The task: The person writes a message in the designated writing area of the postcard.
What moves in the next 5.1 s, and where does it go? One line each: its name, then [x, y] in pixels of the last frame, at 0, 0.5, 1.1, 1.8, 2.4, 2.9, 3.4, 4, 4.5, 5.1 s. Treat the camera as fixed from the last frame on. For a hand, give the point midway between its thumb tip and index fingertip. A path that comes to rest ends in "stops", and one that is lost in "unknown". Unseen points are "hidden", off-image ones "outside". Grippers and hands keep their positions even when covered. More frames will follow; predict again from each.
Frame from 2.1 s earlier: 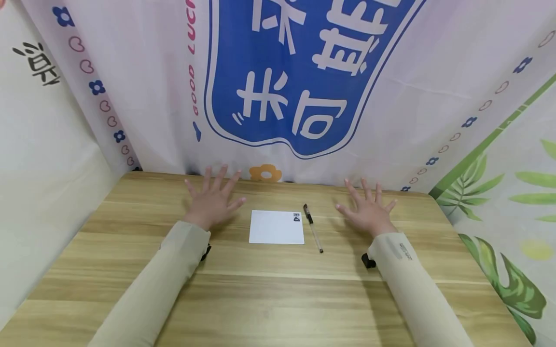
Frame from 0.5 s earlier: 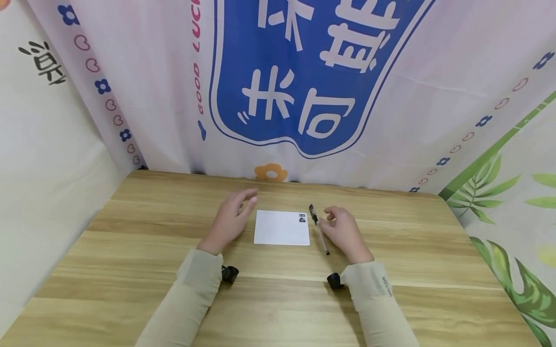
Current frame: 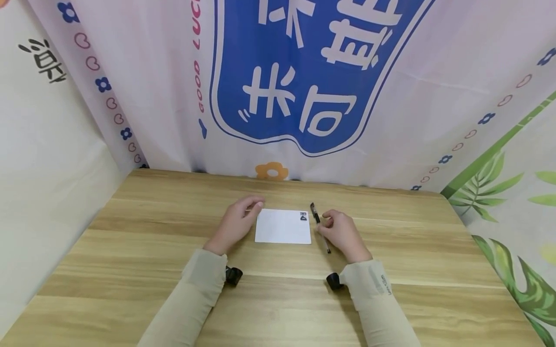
clear pen with black grip: [321, 229] [321, 230] [323, 229] [314, 227] [307, 227] [302, 231] [301, 233] [298, 229] [299, 218] [306, 217]
pen cap with black clip: [314, 207] [313, 207] [311, 208] [299, 208] [287, 210] [280, 214] [277, 218] [275, 216] [274, 211] [279, 212]
left hand: [257, 201] [263, 212] [266, 217] [265, 216] [268, 216] [268, 213] [267, 212] [262, 210] [260, 206] [265, 209]
right hand: [312, 221] [312, 223] [313, 223] [305, 223] [298, 225] [292, 229] [290, 230] [292, 225] [293, 220] [287, 216]

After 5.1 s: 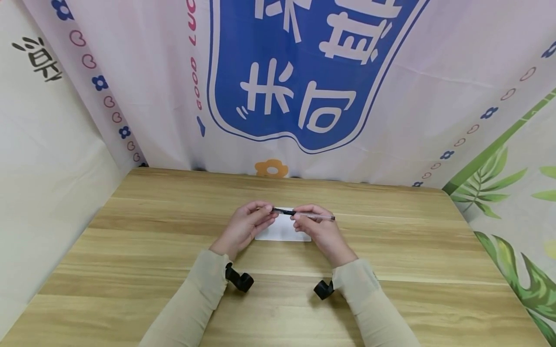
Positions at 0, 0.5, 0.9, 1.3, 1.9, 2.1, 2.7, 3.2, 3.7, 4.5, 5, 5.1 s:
clear pen with black grip: [306, 215] [308, 211] [310, 213] [311, 213] [311, 214] [311, 214] [311, 214] [311, 216] [311, 217] [313, 216] [326, 210] [327, 210]
pen cap with black clip: [278, 210] [281, 213] [283, 214] [284, 214] [284, 214] [283, 214] [283, 216] [282, 217] [281, 220] [279, 221] [270, 214] [268, 213]
left hand: [264, 207] [270, 211] [271, 212] [274, 213] [272, 214] [272, 214] [271, 216] [272, 217] [271, 220] [267, 223] [258, 216] [257, 214]
right hand: [286, 214] [289, 211] [287, 212] [287, 212] [287, 213] [288, 213] [288, 214] [287, 215] [285, 217] [288, 217] [302, 209] [304, 208]

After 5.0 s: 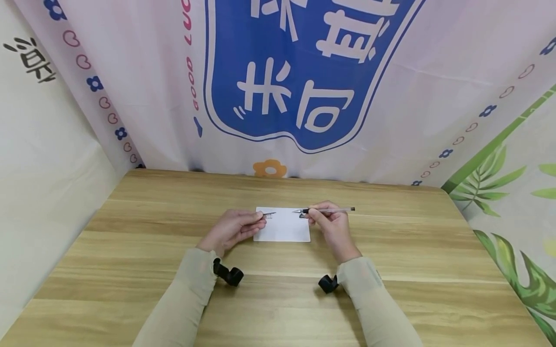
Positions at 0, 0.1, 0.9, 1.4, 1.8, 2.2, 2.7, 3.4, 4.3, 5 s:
pen cap with black clip: [268, 215] [267, 214] [251, 203] [244, 200] [235, 198] [230, 199] [224, 198] [222, 201] stops
left hand: [256, 217] [255, 215] [240, 205] [233, 204] [224, 202] [219, 201] [212, 201] stops

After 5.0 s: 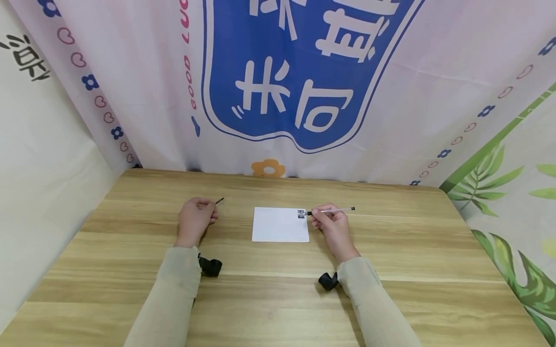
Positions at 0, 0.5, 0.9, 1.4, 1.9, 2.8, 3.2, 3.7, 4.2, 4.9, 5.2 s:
clear pen with black grip: [328, 211] [327, 211] [326, 212] [326, 211] [326, 212] [299, 201] [291, 197] [286, 196] [284, 197] [278, 199] [278, 200]
left hand: [206, 202] [225, 202] [242, 209] [248, 216] stops
right hand: [305, 210] [304, 211] [304, 211] [304, 211] [303, 211] [276, 200] [269, 196] [266, 195] [264, 198] [261, 202] [261, 203]

